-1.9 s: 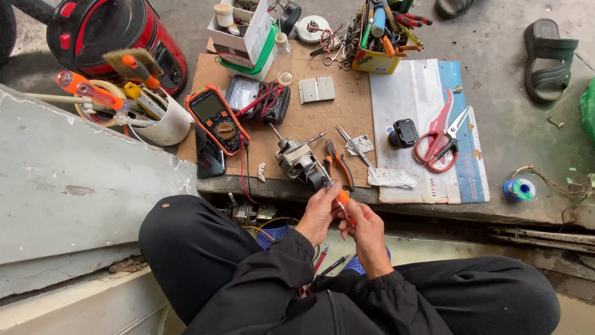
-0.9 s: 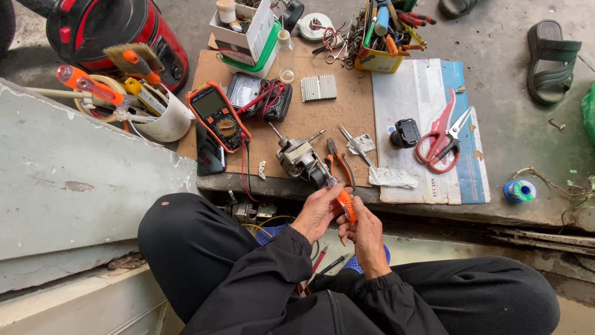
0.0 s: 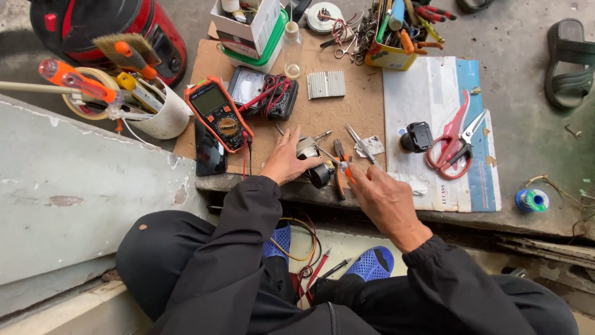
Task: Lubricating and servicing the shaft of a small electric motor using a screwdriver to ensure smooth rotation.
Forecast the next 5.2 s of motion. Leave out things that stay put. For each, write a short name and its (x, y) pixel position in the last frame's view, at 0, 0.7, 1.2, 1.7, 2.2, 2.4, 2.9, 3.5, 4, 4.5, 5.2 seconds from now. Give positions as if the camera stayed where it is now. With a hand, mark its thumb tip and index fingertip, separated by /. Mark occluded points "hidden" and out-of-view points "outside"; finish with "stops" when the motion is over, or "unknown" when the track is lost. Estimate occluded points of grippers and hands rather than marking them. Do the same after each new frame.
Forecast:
small metal electric motor: (311, 158) (312, 156) (315, 153) (310, 154) (310, 162) (311, 161) (315, 153) (320, 142) (313, 153) (304, 168) (307, 168)
orange-handled screwdriver: (346, 168) (345, 164) (344, 162) (341, 163) (364, 189) (370, 192) (369, 194) (343, 202) (360, 205) (354, 210) (333, 219)
left hand: (322, 160)/(299, 127) (322, 156)/(300, 127) (325, 154)/(303, 125) (318, 152)/(298, 125) (320, 164)/(300, 144) (325, 162)/(307, 142) (321, 157)/(307, 132) (297, 152)/(275, 124) (281, 156)/(287, 139) (306, 201)/(271, 160) (309, 193)/(282, 152)
right hand: (352, 179)/(351, 166) (345, 174)/(352, 163) (342, 169)/(356, 172) (334, 163)/(347, 183) (360, 196)/(356, 203) (366, 199)/(361, 202) (366, 199)/(358, 209) (341, 211)/(342, 217) (358, 215)/(357, 219) (353, 221)/(355, 215) (335, 233)/(338, 225)

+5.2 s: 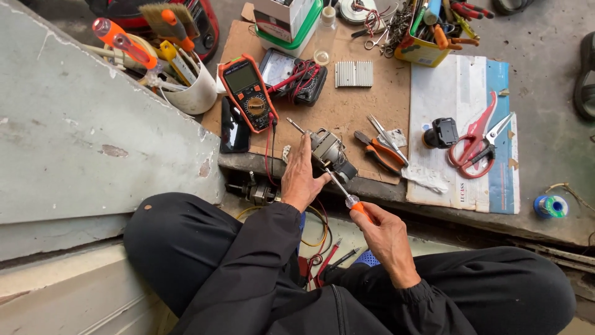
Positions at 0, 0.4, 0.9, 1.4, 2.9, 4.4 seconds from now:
left hand: (327, 177)/(306, 134) (319, 167)/(307, 135) stops
right hand: (355, 215)/(357, 209) (353, 210)/(358, 203) (349, 211)/(354, 202) (346, 209)/(353, 201) (350, 207)/(358, 195) (355, 204)/(364, 190)

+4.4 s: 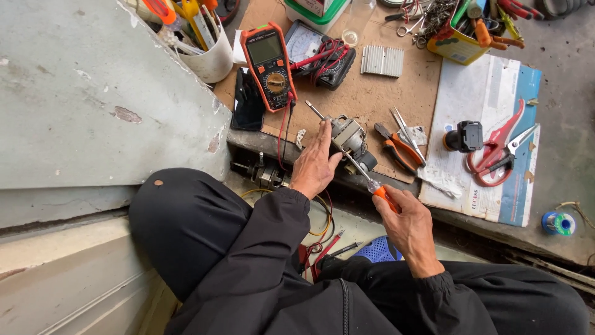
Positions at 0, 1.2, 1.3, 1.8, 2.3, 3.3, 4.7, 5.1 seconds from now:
small metal electric motor: (349, 139) (347, 139) (346, 137) (337, 144) (337, 141) (338, 137) (339, 138) (339, 144)
orange-handled screwdriver: (375, 187) (372, 186) (371, 185) (357, 193) (346, 196) (356, 188) (358, 184) (388, 188)
left hand: (341, 154)/(327, 118) (339, 153)/(322, 120) (335, 153)/(329, 138) (354, 176)/(360, 178) (339, 176)/(354, 186) (348, 171)/(347, 177) (359, 160)/(361, 170) (340, 155)/(335, 161)
right hand: (373, 199)/(382, 186) (373, 188)/(376, 201) (377, 185)/(374, 197) (377, 190)/(373, 200) (372, 214)/(349, 221) (372, 196)/(367, 211) (352, 206)/(367, 201) (385, 206)/(393, 201)

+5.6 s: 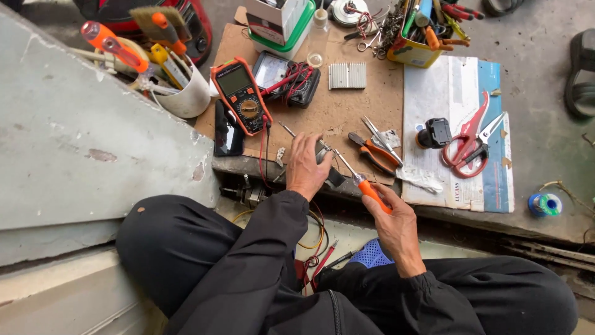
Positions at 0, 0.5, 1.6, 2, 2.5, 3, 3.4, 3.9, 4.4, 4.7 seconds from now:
orange-handled screwdriver: (362, 182) (359, 181) (365, 175) (367, 176) stops
left hand: (330, 155)/(321, 135) (327, 154)/(320, 135) (326, 157)/(318, 137) (321, 158)/(319, 135) (321, 159)/(320, 133) (318, 149)/(322, 134) (329, 156)/(322, 133) (322, 153)/(322, 132) stops
right hand: (356, 197)/(367, 183) (358, 197)/(366, 182) (390, 181)/(393, 177) (403, 175)/(392, 178) (396, 178)/(395, 179) (404, 175)/(395, 175) (395, 185)/(399, 177) (408, 175)/(393, 187) (393, 185)/(398, 177) (404, 177)/(396, 182)

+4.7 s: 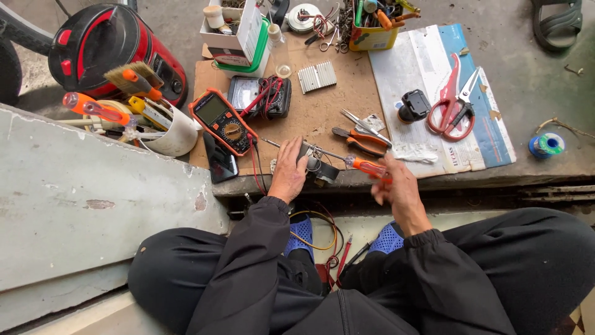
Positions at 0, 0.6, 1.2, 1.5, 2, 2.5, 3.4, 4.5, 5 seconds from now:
small metal electric motor: (311, 162) (310, 162) (309, 161) (308, 161) (309, 161) (308, 161) (299, 154) (299, 150) (295, 148)
orange-handled screwdriver: (352, 162) (351, 163) (351, 164) (349, 165) (350, 165) (347, 166) (339, 162) (330, 148) (328, 149)
left hand: (306, 159)/(302, 136) (305, 158)/(301, 135) (306, 159)/(302, 137) (305, 159)/(301, 137) (306, 159)/(301, 136) (305, 158)/(301, 136) (328, 166)/(293, 132) (287, 127)/(281, 132) (282, 124)/(283, 130)
right hand: (383, 155)/(381, 162) (384, 154)/(377, 177) (385, 159)/(377, 170) (386, 156)/(374, 166) (370, 170)/(375, 163) (367, 167)/(367, 171) (340, 172)/(345, 156) (327, 161)/(333, 146) (330, 157)/(339, 148)

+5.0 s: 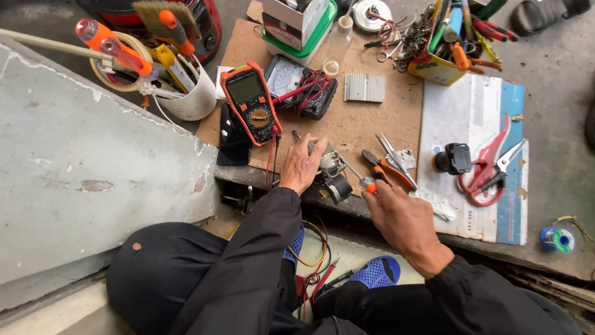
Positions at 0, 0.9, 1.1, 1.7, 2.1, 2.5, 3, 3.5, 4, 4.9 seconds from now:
orange-handled screwdriver: (367, 184) (372, 175) stops
right hand: (367, 195)/(378, 187) (371, 180)/(375, 185) (377, 173)/(377, 192) (371, 183)/(380, 183) (373, 184)/(381, 173) (374, 175)/(375, 184) (371, 183)/(377, 184) (374, 174)/(373, 188) (370, 185)/(380, 189) (368, 177)/(375, 197)

